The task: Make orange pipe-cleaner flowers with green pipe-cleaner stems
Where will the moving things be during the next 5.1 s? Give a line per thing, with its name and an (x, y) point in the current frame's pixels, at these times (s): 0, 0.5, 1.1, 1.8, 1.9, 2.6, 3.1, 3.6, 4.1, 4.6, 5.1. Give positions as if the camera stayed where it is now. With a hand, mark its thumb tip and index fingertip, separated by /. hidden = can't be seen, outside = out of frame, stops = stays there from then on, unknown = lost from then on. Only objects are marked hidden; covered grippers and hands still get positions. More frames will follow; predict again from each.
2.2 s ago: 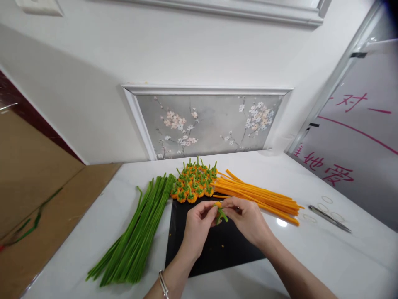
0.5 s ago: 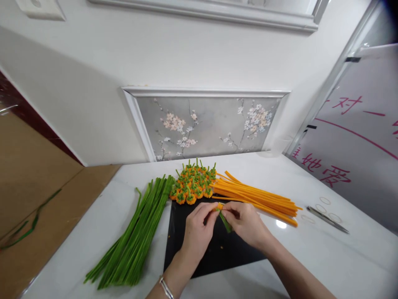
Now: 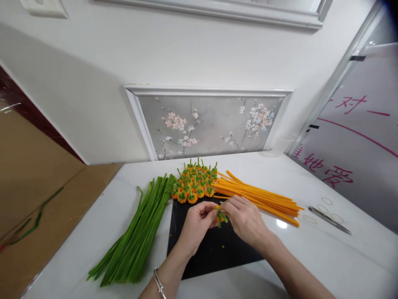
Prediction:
orange pipe-cleaner flower with green stem: (221, 215) (222, 213) (220, 208) (223, 213) (223, 213) (223, 209) (221, 207) (225, 213) (227, 214) (223, 217) (225, 207)
left hand: (222, 210)/(221, 208) (224, 211)/(225, 205) (219, 206)/(219, 202) (221, 212)/(224, 211) (221, 212)/(224, 212) (223, 211)/(223, 210) (216, 209)/(220, 208) (220, 213)/(225, 214) (221, 212)/(230, 215) (221, 211)/(222, 215) (218, 208)/(224, 209)
right hand: (226, 208)/(221, 210) (228, 208)/(223, 211) (225, 210)/(228, 222) (226, 211)/(225, 215) (227, 211)/(226, 215) (230, 205)/(227, 208) (227, 201)/(229, 213) (233, 215)/(232, 223) (235, 215)/(230, 221) (231, 211)/(226, 214) (230, 206)/(227, 211)

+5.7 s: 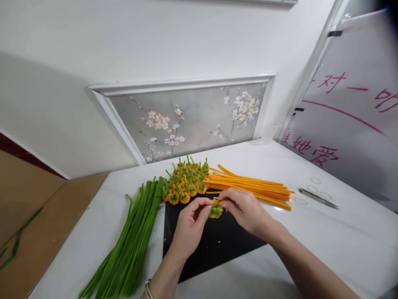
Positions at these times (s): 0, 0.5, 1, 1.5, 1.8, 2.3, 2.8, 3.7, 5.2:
right hand: (224, 201)/(220, 204) (223, 201)/(221, 203) (224, 203)/(219, 206) (222, 200)/(218, 199) (225, 209)/(218, 211) (224, 207)/(221, 208) (219, 209)/(216, 211) (220, 205)/(215, 199) (220, 204)/(217, 206)

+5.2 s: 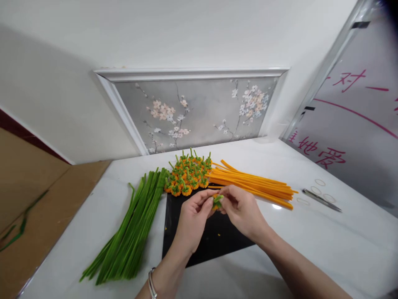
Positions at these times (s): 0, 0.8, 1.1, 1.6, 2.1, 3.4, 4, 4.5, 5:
orange pipe-cleaner flower with green stem: (216, 203) (216, 195) (211, 196) (213, 203) (210, 199) (212, 204) (215, 198) (211, 200) (214, 202)
left hand: (215, 199)/(218, 192) (219, 203)/(218, 185) (212, 196)/(209, 183) (210, 195)/(210, 188) (212, 203)/(214, 186) (211, 206)/(219, 188) (206, 203)/(215, 186) (209, 197)/(211, 197) (209, 203)/(208, 189)
right hand: (222, 197)/(219, 200) (223, 194)/(221, 193) (226, 197)/(219, 187) (222, 200)/(218, 197) (223, 201)/(218, 202) (227, 194)/(222, 196) (213, 206)/(217, 190) (225, 201)/(215, 189) (224, 203)/(216, 191)

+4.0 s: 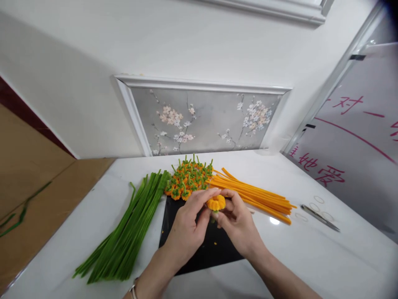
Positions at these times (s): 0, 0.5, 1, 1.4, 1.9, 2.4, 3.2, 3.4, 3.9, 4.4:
left hand: (207, 208)/(217, 191) (210, 202)/(212, 202) (211, 207)/(210, 194) (213, 208)/(217, 199) (215, 209)/(219, 205) (215, 210)/(221, 209) (215, 207)/(215, 197) (216, 205)/(215, 196) (219, 209)/(220, 204) (213, 197)/(218, 197)
right hand: (214, 211)/(218, 196) (226, 208)/(217, 194) (225, 209)/(217, 196) (221, 210)/(218, 203) (225, 208)/(219, 205) (224, 207)/(222, 207) (223, 206)/(221, 197) (222, 207)/(222, 200) (224, 206)/(219, 208) (225, 197)/(222, 197)

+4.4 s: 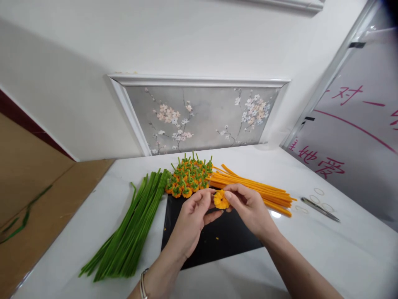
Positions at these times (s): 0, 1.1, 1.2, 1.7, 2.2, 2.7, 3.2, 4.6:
orange pipe-cleaner flower with green stem: (221, 200) (217, 201) (216, 201) (216, 201) (217, 201) (214, 197) (214, 196) (206, 199)
left hand: (212, 194)/(218, 193) (219, 211)/(218, 188) (218, 211)/(220, 192) (216, 209)/(218, 195) (218, 209)/(220, 195) (215, 205)/(214, 192) (216, 205)/(213, 191) (210, 204)/(207, 194)
right hand: (225, 192)/(222, 193) (223, 206)/(218, 194) (223, 208)/(217, 195) (221, 208)/(218, 195) (224, 204)/(220, 195) (224, 201)/(224, 196) (222, 198)/(222, 194) (215, 197)/(209, 188)

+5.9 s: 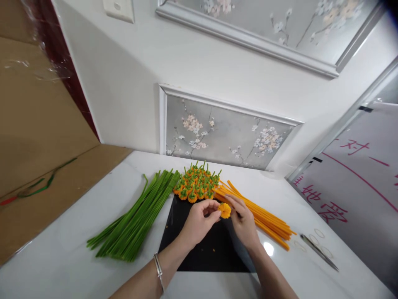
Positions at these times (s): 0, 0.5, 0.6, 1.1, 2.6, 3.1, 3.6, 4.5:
orange pipe-cleaner flower with green stem: (225, 210) (223, 211) (223, 211) (223, 209) (222, 207) (220, 206) (220, 207) (238, 200)
left hand: (223, 212)/(224, 210) (220, 211)/(224, 210) (220, 211)/(224, 212) (219, 210)/(221, 199) (221, 213)/(226, 202) (223, 214)/(222, 194) (225, 212)/(225, 202) (223, 215)/(222, 196)
right hand: (231, 207)/(225, 199) (227, 210)/(222, 205) (228, 210)/(222, 207) (231, 206)/(226, 198) (225, 207)/(224, 207) (225, 209)/(221, 206) (228, 209)/(223, 208) (232, 204)/(229, 206)

